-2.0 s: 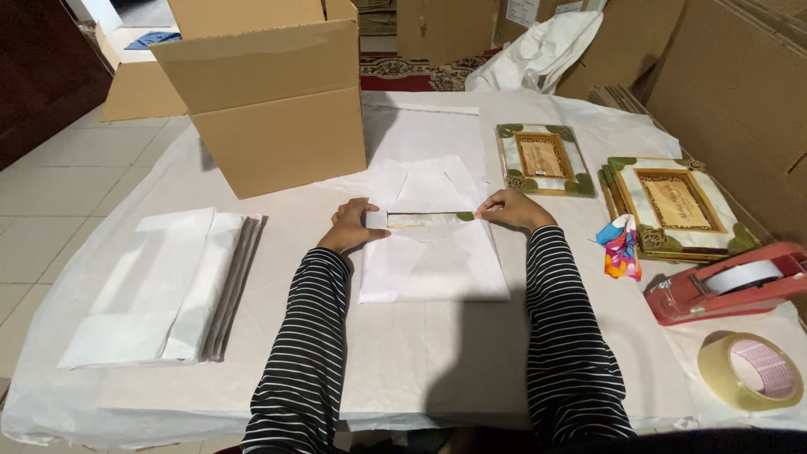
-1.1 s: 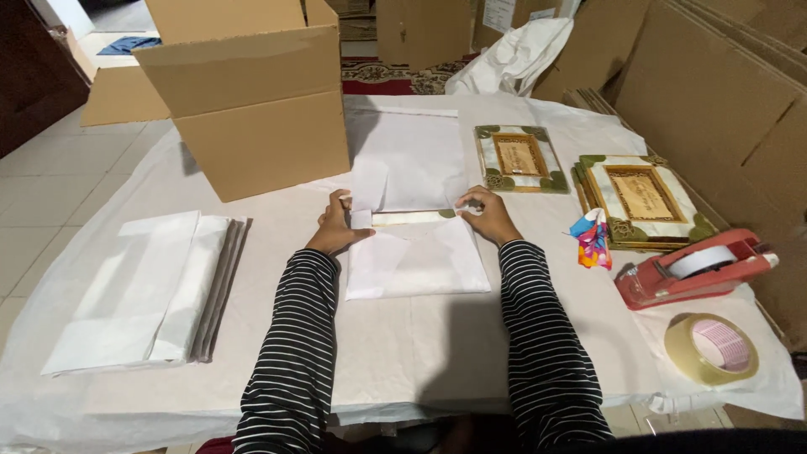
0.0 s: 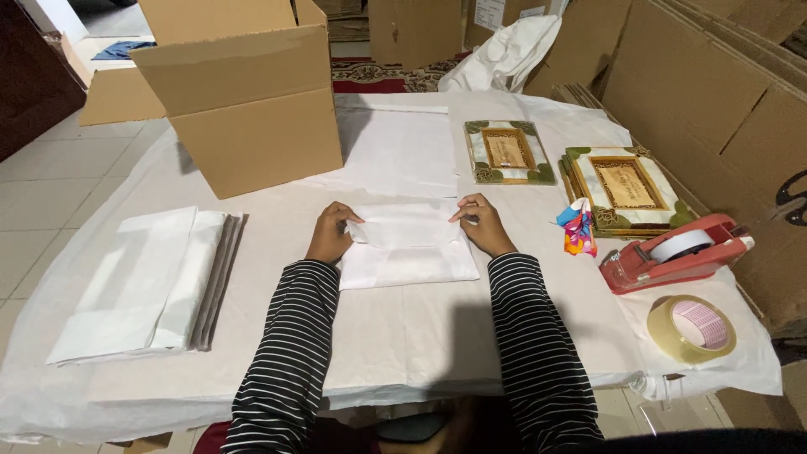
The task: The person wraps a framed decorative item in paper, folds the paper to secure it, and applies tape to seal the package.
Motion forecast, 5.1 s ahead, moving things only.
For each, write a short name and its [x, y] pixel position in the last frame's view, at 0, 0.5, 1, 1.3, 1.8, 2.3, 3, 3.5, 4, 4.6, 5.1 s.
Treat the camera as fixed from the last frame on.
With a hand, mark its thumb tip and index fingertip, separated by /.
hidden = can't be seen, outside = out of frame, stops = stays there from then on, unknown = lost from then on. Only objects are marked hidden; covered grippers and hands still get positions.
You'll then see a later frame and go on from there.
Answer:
left hand: [358, 230]/[361, 224] [354, 227]/[361, 223] [356, 245]/[361, 229] [354, 246]/[362, 234] [353, 242]/[362, 232] [351, 240]/[361, 233] [349, 247]/[361, 243] [349, 247]/[361, 247] [347, 250]/[359, 248] [347, 251]/[356, 250] [350, 259]/[357, 258]
right hand: [460, 219]/[452, 218] [457, 234]/[449, 223] [456, 239]/[452, 223] [459, 239]/[453, 222] [458, 232]/[448, 217] [462, 230]/[455, 223] [468, 235]/[459, 233] [467, 235]/[458, 230] [464, 244]/[460, 239] [461, 246]/[456, 241] [465, 248]/[457, 245]

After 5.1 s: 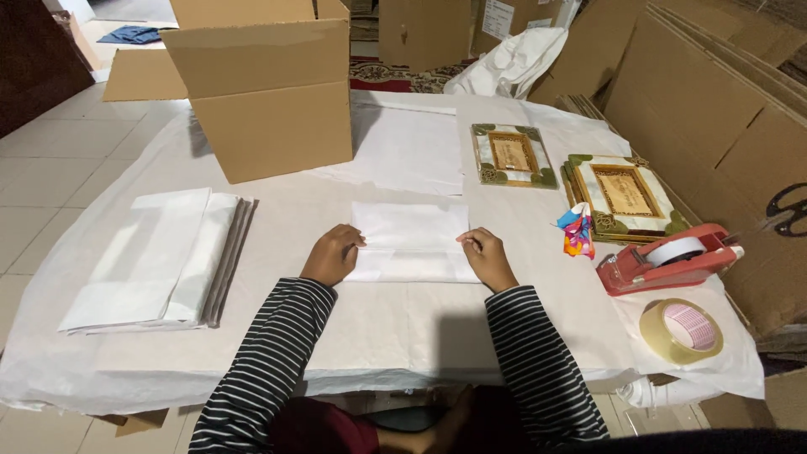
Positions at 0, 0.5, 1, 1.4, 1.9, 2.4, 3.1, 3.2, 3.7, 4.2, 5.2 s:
frame wrapped in white paper: [411, 241] [413, 281] [414, 285] stops
left hand: [355, 249]/[362, 247] [359, 297]/[364, 300] [389, 345]/[381, 294] [403, 341]/[387, 298] [399, 342]/[387, 300] stops
right hand: [465, 245]/[458, 241] [479, 280]/[468, 277] [482, 287]/[471, 284] [486, 287]/[473, 283] [598, 267]/[613, 266] [648, 252]/[637, 265] [638, 257]/[625, 258] [631, 255]/[618, 261] [631, 253]/[620, 261] [619, 257]/[608, 267] [626, 259]/[610, 274]

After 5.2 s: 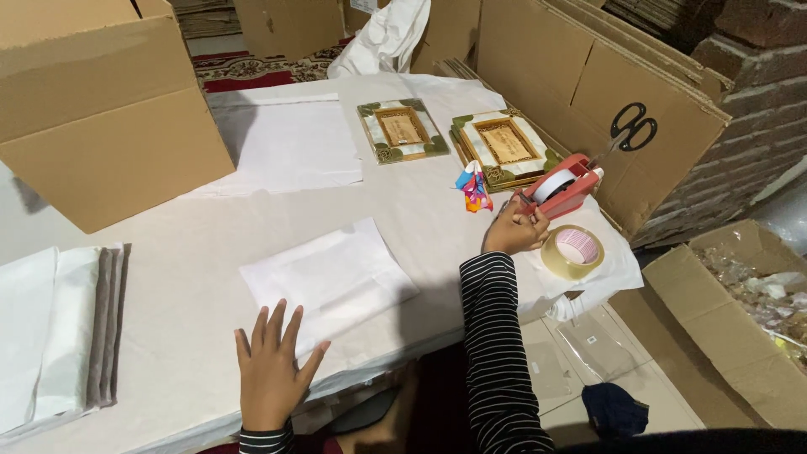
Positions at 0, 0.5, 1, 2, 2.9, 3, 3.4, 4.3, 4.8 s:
small piece of clear tape: hidden hidden hidden hidden hidden [515, 207] [438, 198] [326, 291] [324, 292]
left hand: [326, 347]/[300, 307] [327, 346]/[302, 307] [329, 346]/[305, 306] [330, 344]/[306, 305] [329, 344]/[304, 307] [328, 343]/[303, 306] [327, 343]/[302, 306] [314, 329]/[298, 304] [315, 294]/[313, 297]
right hand: [517, 201]/[508, 218] [518, 201]/[510, 214] [520, 202]/[509, 214] [521, 202]/[511, 207] [521, 212]/[508, 218] [523, 206]/[506, 218] [441, 207]/[438, 217] [329, 290]/[346, 292] [336, 290]/[343, 298]

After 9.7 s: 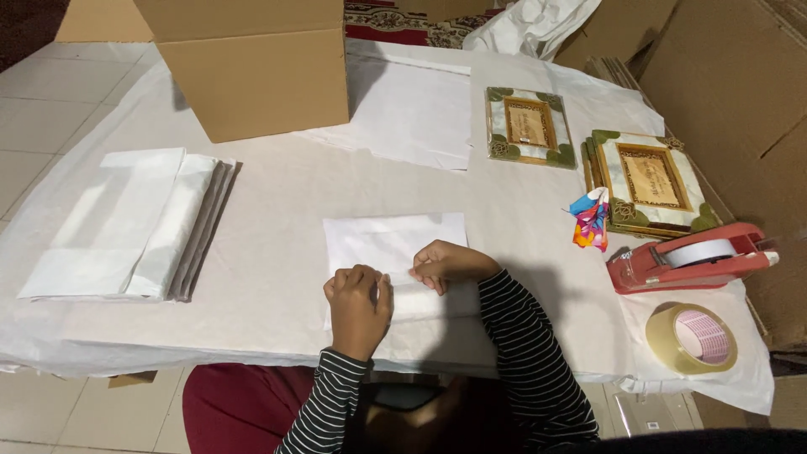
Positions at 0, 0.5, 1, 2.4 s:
left hand: [386, 277]/[384, 285] [388, 278]/[387, 281] [388, 282]/[387, 285] [371, 291]/[380, 295]
right hand: [414, 276]/[418, 283] [415, 278]/[425, 286] [419, 278]/[426, 284] [446, 256]/[453, 249]

